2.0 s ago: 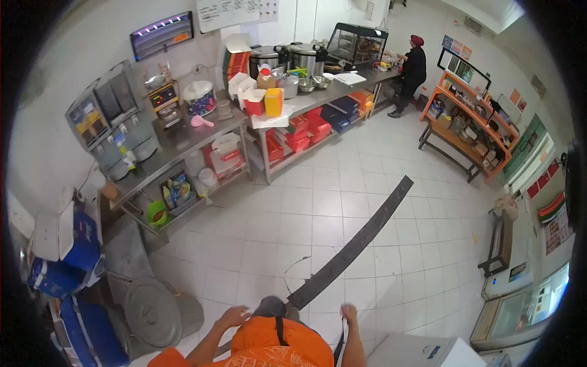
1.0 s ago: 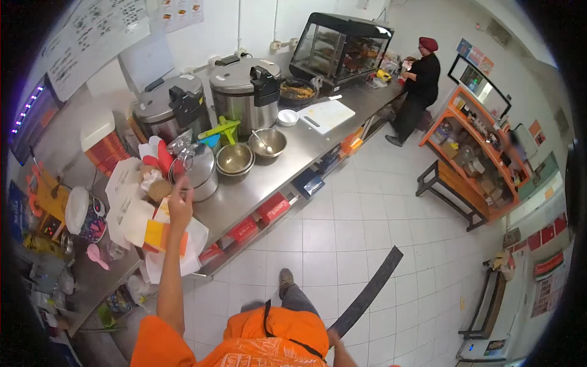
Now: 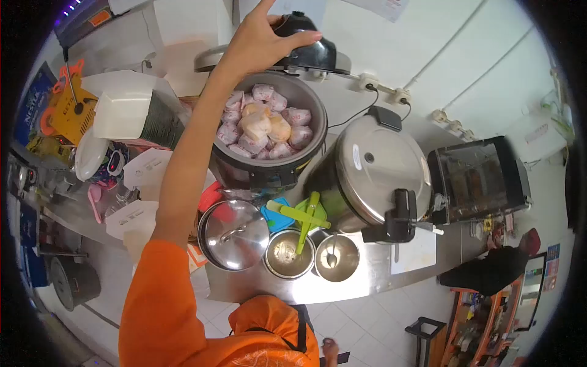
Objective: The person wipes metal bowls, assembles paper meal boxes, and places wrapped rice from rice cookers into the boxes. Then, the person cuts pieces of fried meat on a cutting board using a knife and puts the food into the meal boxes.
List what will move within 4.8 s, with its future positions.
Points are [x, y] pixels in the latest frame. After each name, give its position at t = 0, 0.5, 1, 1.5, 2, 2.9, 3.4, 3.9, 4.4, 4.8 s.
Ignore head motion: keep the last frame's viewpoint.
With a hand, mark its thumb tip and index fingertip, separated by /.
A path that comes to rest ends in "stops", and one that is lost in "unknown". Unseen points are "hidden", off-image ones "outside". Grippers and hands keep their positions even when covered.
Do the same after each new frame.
silver rice cooker lid with black handle: [273, 55] [268, 96] [271, 115] stops
steel bowl with a spoon: [336, 258] [336, 258] [336, 258] [349, 262] [371, 258] [377, 258] stops
greasy steel bowl: [290, 253] [290, 253] [290, 253] [285, 253] [286, 252] [296, 255] [329, 286] [325, 249] [316, 248] [316, 248]
shiny clean steel bowl: [290, 274] [290, 274] [290, 274] [291, 275] [299, 272] [301, 276] [298, 267] [277, 283] [290, 302] [301, 302]
left hand: [314, 36]/outside [305, 135]/[285, 70] [313, 240]/[310, 227] [274, 273]/[263, 271] [279, 273]/[273, 274] [275, 259]/[268, 261] [282, 275]/[276, 271] [262, 296]/[258, 293] [267, 308]/[264, 295] [280, 306]/[282, 290]
right hand: [325, 341]/[326, 340] [327, 322]/[328, 317] [342, 302]/[345, 299] [369, 275]/[370, 274] [386, 276]/[388, 274] [315, 259]/[322, 256] [347, 291]/[348, 288] [337, 262]/[339, 259] [297, 295]/[290, 288] [306, 299]/[297, 291]

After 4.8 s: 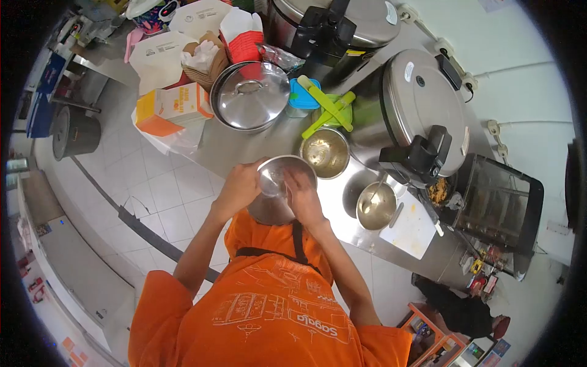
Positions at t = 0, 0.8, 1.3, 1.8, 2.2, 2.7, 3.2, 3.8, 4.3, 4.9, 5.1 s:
shiny clean steel bowl: [282, 188] [313, 229] [354, 283] [387, 310] [405, 311] [402, 321] [400, 327] [409, 324] [414, 324] [420, 323] [428, 328]
left hand: [256, 176]/[269, 158] [300, 213]/[314, 203] [352, 277]/[365, 267] [394, 306]/[395, 303] [410, 308]/[409, 306] [400, 322]/[402, 317] [399, 328]/[407, 320] [411, 325]/[417, 319] [414, 322]/[421, 316] [422, 319]/[428, 314] [431, 322]/[435, 319]
right hand: [288, 191]/[283, 176] [303, 239]/[303, 230] [338, 281]/[344, 277] [374, 307]/[374, 308] [393, 312]/[392, 312] [392, 319]/[393, 318] [388, 325]/[389, 325] [400, 322]/[399, 321] [412, 321]/[412, 320] [416, 323]/[416, 320] [420, 326]/[422, 323]

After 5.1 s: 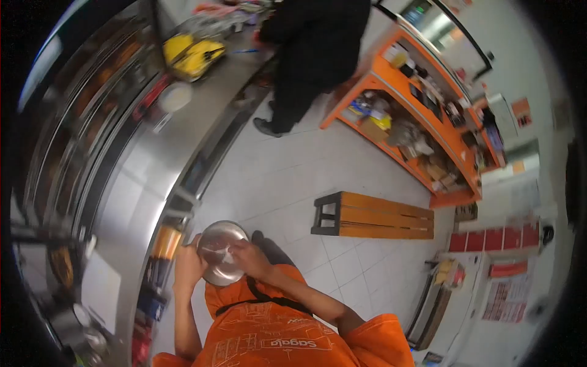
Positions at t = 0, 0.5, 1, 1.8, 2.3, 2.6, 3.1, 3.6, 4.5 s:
shiny clean steel bowl: [223, 252] [340, 151] [386, 107] [406, 80] [410, 73] [403, 70] [396, 65] stops
white tissue: hidden hidden hidden hidden [421, 66] [402, 68] [397, 72] [393, 76] [389, 66]
left hand: [200, 255]/[201, 234] [322, 142]/[326, 131] [377, 98]/[374, 94] [406, 74]/[398, 76] [406, 65]/[399, 68] [398, 62]/[393, 65] [390, 57]/[385, 61] [387, 61]/[383, 66] [391, 61]/[385, 60]
right hand: [236, 251]/[230, 245] [353, 194]/[353, 192] [413, 160]/[409, 161] [478, 91]/[480, 93] [421, 66]/[420, 64] [399, 65]/[399, 62] [391, 71]/[388, 71] [394, 75]/[390, 73] [391, 68]/[389, 67]

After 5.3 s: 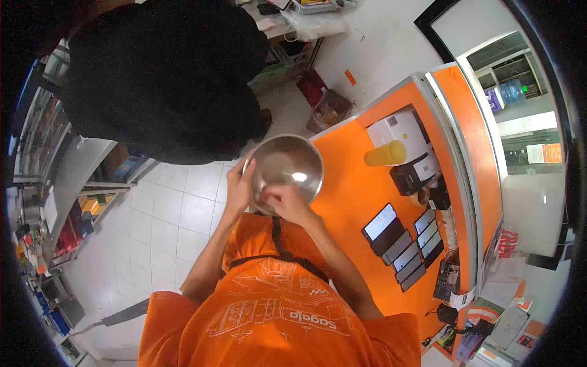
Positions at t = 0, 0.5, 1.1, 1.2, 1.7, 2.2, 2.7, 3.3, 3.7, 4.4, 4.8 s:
shiny clean steel bowl: [284, 174] [286, 172] [259, 182] [245, 197] [223, 215] [305, 245] [363, 328] outside outside outside outside
white tissue: [267, 195] [272, 205] [261, 196] [287, 180] hidden hidden hidden hidden hidden hidden hidden
left hand: [253, 160]/[257, 152] [255, 163]/[257, 144] [229, 185]/[228, 169] [217, 199]/[217, 186] [201, 221]/[200, 211] [297, 238]/[298, 231] [373, 329]/[372, 322] [392, 365]/[392, 364] outside outside outside
right hand: [270, 198]/[265, 194] [281, 203]/[271, 201] [267, 195]/[265, 191] [292, 185]/[291, 182] [308, 161]/[307, 162] [325, 269]/[317, 264] [355, 337]/[354, 332] outside outside outside outside

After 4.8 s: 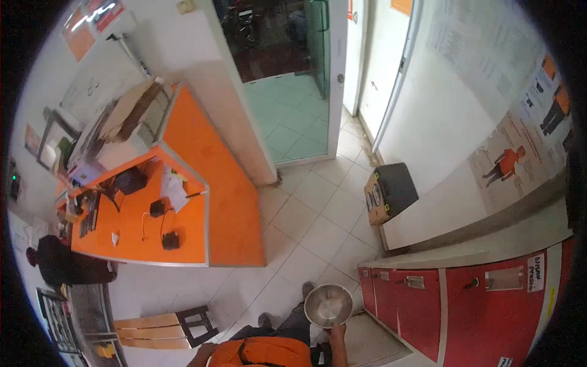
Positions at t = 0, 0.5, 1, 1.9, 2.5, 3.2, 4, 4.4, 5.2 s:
shiny clean steel bowl: [328, 306] [228, 334] outside outside [99, 363] hidden hidden hidden hidden
left hand: [223, 342]/[220, 341] outside outside outside outside outside unknown
right hand: [334, 319]/[335, 316] [236, 338]/[240, 336] outside outside/[130, 366] [99, 363]/[103, 364] unknown

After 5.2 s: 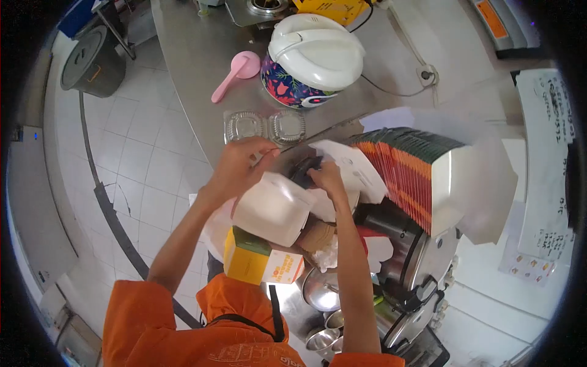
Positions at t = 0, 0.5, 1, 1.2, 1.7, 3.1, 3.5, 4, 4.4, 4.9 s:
stack of blue paper meal boxes: [312, 172] [334, 167] [347, 194] [350, 204] [364, 248] outside outside outside outside outside
left hand: [275, 157]/[276, 150] [299, 189]/[357, 149] [317, 223]/[381, 183] [317, 235]/[388, 200] [325, 281]/[409, 255] outside outside outside outside outside
right hand: [307, 166]/[312, 172] [338, 168]/[336, 161] [377, 201]/[356, 185] [377, 218]/[360, 197] [383, 279]/[373, 256] outside outside outside outside outside

